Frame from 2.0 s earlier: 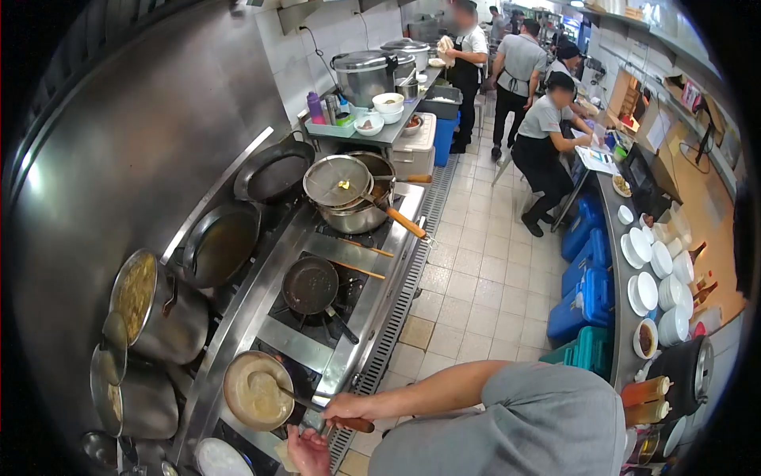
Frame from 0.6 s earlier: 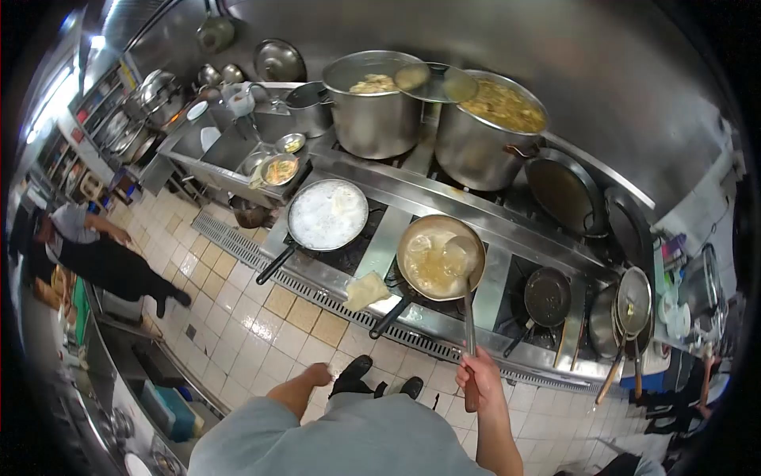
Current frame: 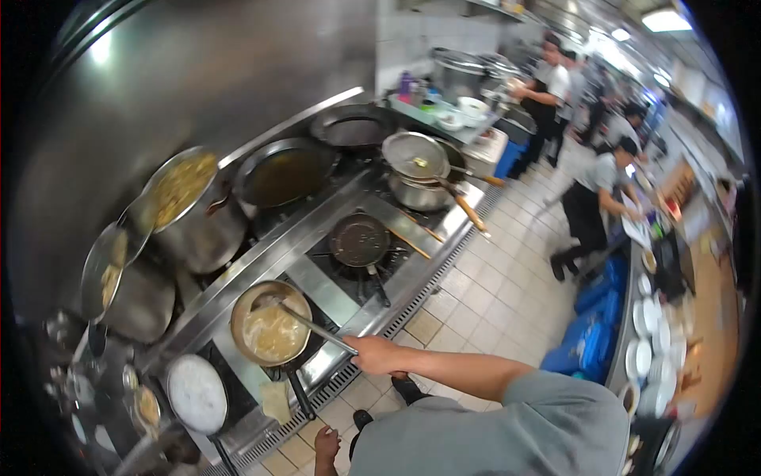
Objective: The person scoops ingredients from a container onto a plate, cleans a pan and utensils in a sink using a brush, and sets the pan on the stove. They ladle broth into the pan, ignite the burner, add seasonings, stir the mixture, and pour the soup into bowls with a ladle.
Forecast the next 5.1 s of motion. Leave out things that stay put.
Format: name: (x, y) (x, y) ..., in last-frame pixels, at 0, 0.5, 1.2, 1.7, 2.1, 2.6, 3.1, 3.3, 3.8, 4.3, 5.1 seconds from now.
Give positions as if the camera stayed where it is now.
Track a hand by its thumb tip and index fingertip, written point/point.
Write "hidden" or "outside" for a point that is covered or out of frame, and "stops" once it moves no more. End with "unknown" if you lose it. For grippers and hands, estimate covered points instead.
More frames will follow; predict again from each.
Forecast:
steel ladle with wooden handle: (315, 328) (298, 374) (304, 351) (301, 367) (320, 371) (310, 395) (303, 397) (300, 397) (294, 398) (269, 405) (250, 404)
brown seasoning bottle: hidden hidden hidden hidden hidden hidden hidden hidden hidden (586, 461) (299, 391)
left hand: (335, 429)/(328, 425) (303, 463)/(304, 459) (311, 467)/(308, 464) outside/(310, 475) (323, 471)/(327, 470) (336, 396)/(346, 399) (362, 407)/(360, 415) (342, 402)/(343, 412) (304, 402)/(304, 414) (281, 420)/(283, 423) (256, 426)/(258, 427)
right hand: (353, 355)/(345, 336) (325, 397)/(334, 397) (343, 393)/(333, 375) (323, 383)/(322, 383) (334, 392)/(338, 394) (353, 429)/(351, 416) outside unknown

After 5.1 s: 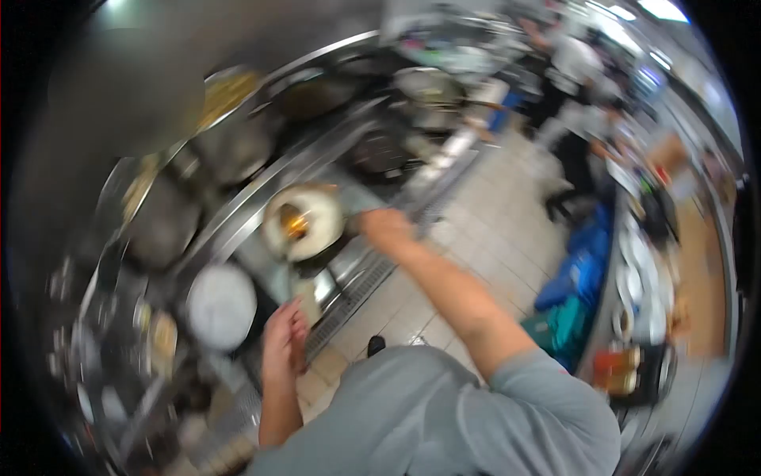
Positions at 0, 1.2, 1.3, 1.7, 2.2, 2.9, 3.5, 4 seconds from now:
steel ladle with wooden handle: (291, 274) (300, 249) (298, 254) (320, 271) (319, 269) (349, 231) (357, 234) (357, 230)
brown seasoning bottle: (360, 223) outside outside hidden hidden hidden (593, 470) (593, 470)
left hand: (296, 299)/(297, 301) (320, 266)/(314, 272) (316, 270)/(309, 274) (327, 275)/(329, 286) (336, 275)/(346, 276) (328, 283)/(333, 283) (332, 265)/(343, 265) (333, 267)/(340, 268)
right hand: (372, 228)/(372, 221) (605, 473)/outside (600, 469)/outside (636, 415)/(640, 421) (370, 281)/(360, 291) (377, 263)/(371, 250) (367, 266)/(361, 266) (384, 260)/(375, 244)

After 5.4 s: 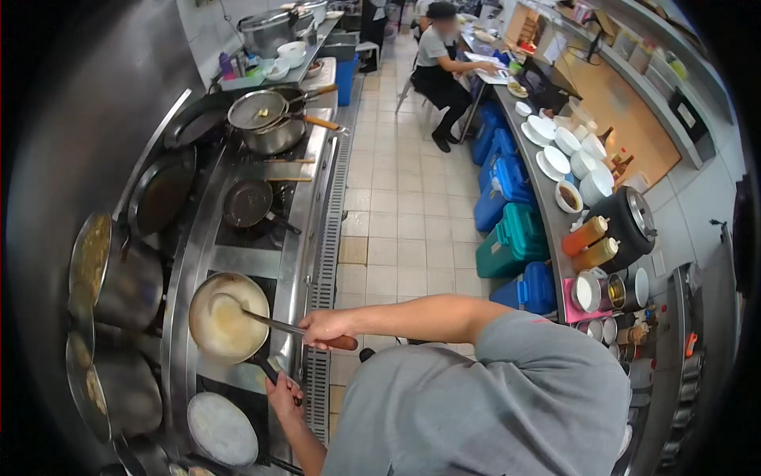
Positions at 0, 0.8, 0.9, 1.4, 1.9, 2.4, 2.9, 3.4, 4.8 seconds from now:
metal frying pan with black handle: (230, 318) (355, 236) (397, 216) (502, 173) (538, 138) (534, 123) (539, 123) (546, 124) (557, 125)
steel ladle with wooden handle: (276, 324) (456, 234) (500, 233) (575, 195) (595, 143) (591, 148) (585, 158) (590, 158) (599, 161)
left hand: (282, 369)/(279, 369) (402, 311)/(396, 311) (437, 285)/(432, 285) (509, 216)/(505, 216) (532, 159)/(528, 158) (527, 138)/(524, 136) (532, 135)/(529, 134) (536, 136)/(533, 134) (545, 135)/(542, 135)
right hand: (309, 338)/(306, 339) (492, 262)/(488, 262) (523, 253)/(522, 257) (582, 205)/(581, 210) (605, 154)/(599, 154) (597, 158)/(595, 161) (585, 166)/(583, 168) (587, 167)/(585, 169) (597, 176)/(598, 180)

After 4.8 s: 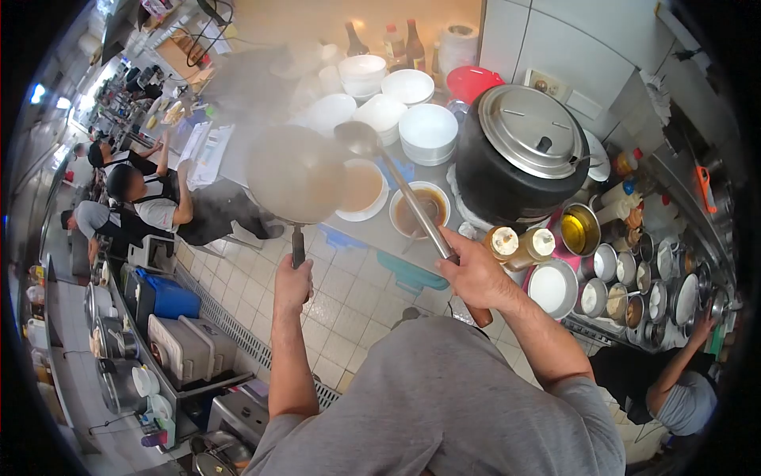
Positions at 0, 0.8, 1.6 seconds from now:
metal frying pan with black handle: (297, 176) (309, 167) (345, 436)
steel ladle with wooden handle: (409, 199) (440, 233) (419, 391)
left hand: (309, 259)/(308, 259) (321, 256)/(305, 247) (420, 460)/(417, 454)
right hand: (440, 260)/(443, 231) (479, 289)/(474, 254) (464, 390)/(444, 382)

